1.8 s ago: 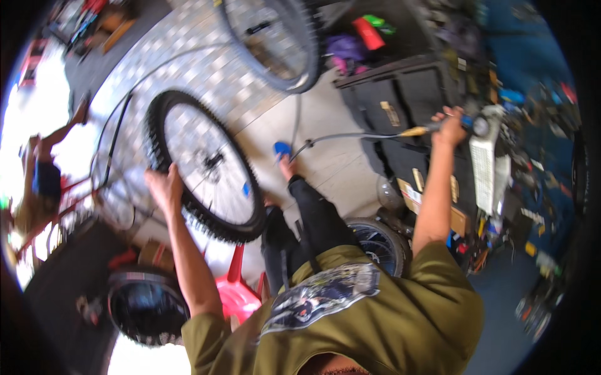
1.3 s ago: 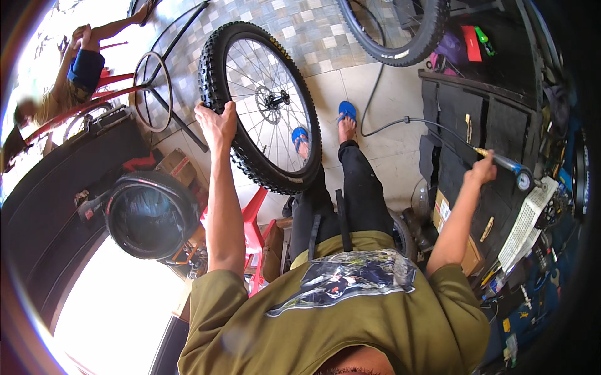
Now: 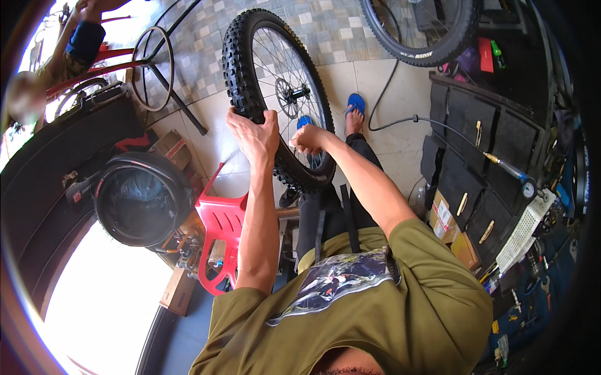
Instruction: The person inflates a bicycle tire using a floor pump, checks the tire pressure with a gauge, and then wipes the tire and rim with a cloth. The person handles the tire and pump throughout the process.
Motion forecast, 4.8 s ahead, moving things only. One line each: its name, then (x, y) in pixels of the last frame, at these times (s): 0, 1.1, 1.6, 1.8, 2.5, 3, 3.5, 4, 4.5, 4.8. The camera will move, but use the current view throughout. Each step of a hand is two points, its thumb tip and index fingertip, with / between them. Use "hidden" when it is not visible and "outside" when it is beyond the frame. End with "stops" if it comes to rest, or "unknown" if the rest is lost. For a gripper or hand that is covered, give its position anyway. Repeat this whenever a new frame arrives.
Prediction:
bicycle wheel with black knobby tire: (284, 97) (293, 91) (290, 91) (293, 90) (295, 88) (292, 90) (294, 89) (296, 88) stops
left hand: (266, 112)/(232, 108) (270, 105)/(236, 99) (268, 103)/(234, 98) (270, 102)/(236, 97) stops
right hand: (290, 145)/(294, 150) (293, 142)/(294, 149) (289, 141)/(291, 149) (293, 141)/(290, 146) (290, 140)/(292, 147) (292, 146)/(291, 149) (295, 148)/(292, 148) (292, 146)/(296, 149) (310, 127)/(304, 132) (307, 142)/(295, 141)

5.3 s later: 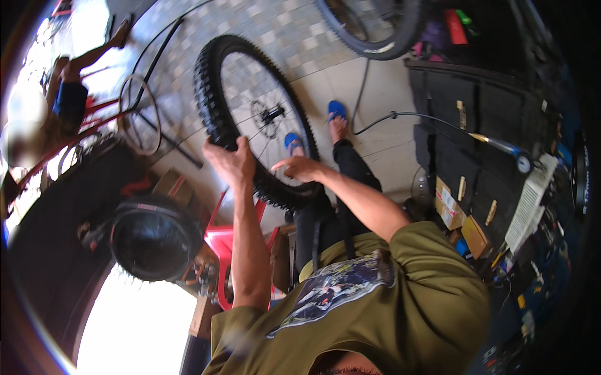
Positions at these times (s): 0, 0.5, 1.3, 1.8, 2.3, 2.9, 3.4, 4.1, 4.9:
bicycle wheel with black knobby tire: (260, 120) (268, 108) (282, 118) (281, 115) (274, 117) (268, 121) (285, 104) (285, 99) (281, 98)
left hand: (239, 138)/(206, 137) (285, 166)/(248, 163) (246, 138)/(253, 132) (249, 136)/(260, 126) (258, 140)/(267, 132) (275, 133)/(275, 129) (307, 109)/(293, 107) (306, 98)/(296, 98) (299, 92)/(292, 96)
right hand: (286, 174)/(273, 171) (274, 157)/(270, 153) (537, 107)/(539, 110) (462, 144)/(464, 147) (367, 193)/(370, 200) (320, 195)/(330, 167) (302, 169)/(326, 141) (305, 160)/(327, 134) (299, 155)/(318, 128)

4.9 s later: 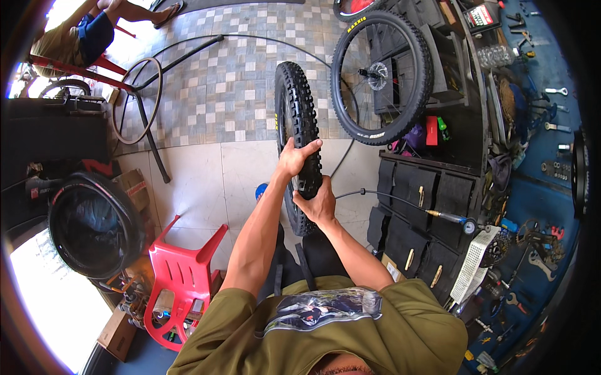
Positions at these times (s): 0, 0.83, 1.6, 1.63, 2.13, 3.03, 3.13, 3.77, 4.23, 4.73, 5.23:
bicycle wheel with black knobby tire: (299, 143) (299, 144) (300, 150) (300, 150) (302, 153) (301, 153) (300, 152) (254, 147) (253, 148) (253, 148) (260, 145)
left hand: (319, 143)/(303, 146) (320, 143)/(304, 146) (325, 148)/(304, 150) (325, 149)/(305, 151) (338, 171)/(310, 163) (332, 174)/(306, 166) (328, 172)/(305, 164) (227, 148)/(206, 145) (227, 155)/(208, 155) (228, 157)/(210, 154) (243, 152)/(221, 148)
right hand: (295, 193)/(317, 177) (296, 193)/(318, 175) (298, 196)/(319, 182) (299, 197)/(319, 183) (306, 212)/(326, 196) (300, 214)/(320, 200) (297, 213)/(317, 197) (265, 198)/(274, 193) (246, 164)/(239, 162) (242, 171)/(233, 164) (249, 165)/(243, 158)

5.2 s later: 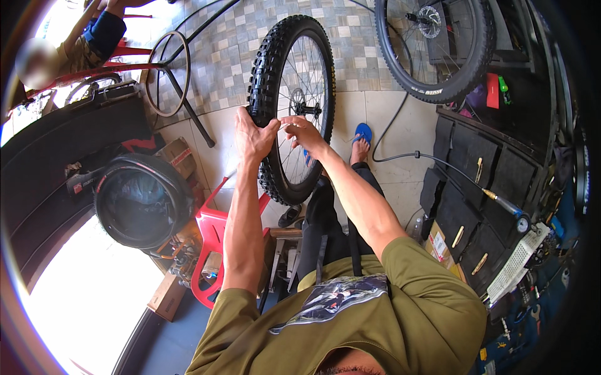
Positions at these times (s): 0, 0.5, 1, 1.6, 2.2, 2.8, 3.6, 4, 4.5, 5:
left hand: (274, 120)/(250, 116) (283, 115)/(255, 113) (287, 113)/(259, 111) (291, 113)/(263, 111) stops
right hand: (286, 130)/(279, 122) (288, 128)/(282, 119) (291, 126)/(284, 119) (293, 118)/(288, 118) stops

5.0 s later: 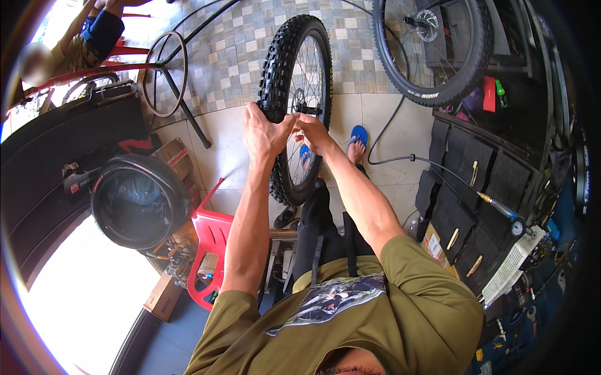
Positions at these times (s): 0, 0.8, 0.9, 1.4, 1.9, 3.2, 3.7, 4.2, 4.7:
left hand: (287, 115)/(260, 112) (295, 114)/(263, 111) (295, 114)/(263, 111) (296, 113)/(257, 100) (292, 115)/(266, 113) (298, 117)/(269, 115) (303, 118)/(273, 115) (303, 119)/(274, 117) (289, 125)/(263, 124)
right hand: (290, 118)/(287, 118) (294, 120)/(290, 119) (294, 121)/(290, 119) (296, 120)/(291, 118) (295, 120)/(291, 119) (297, 122)/(294, 124) (301, 123)/(301, 126) (301, 123)/(300, 126) (294, 127)/(291, 131)

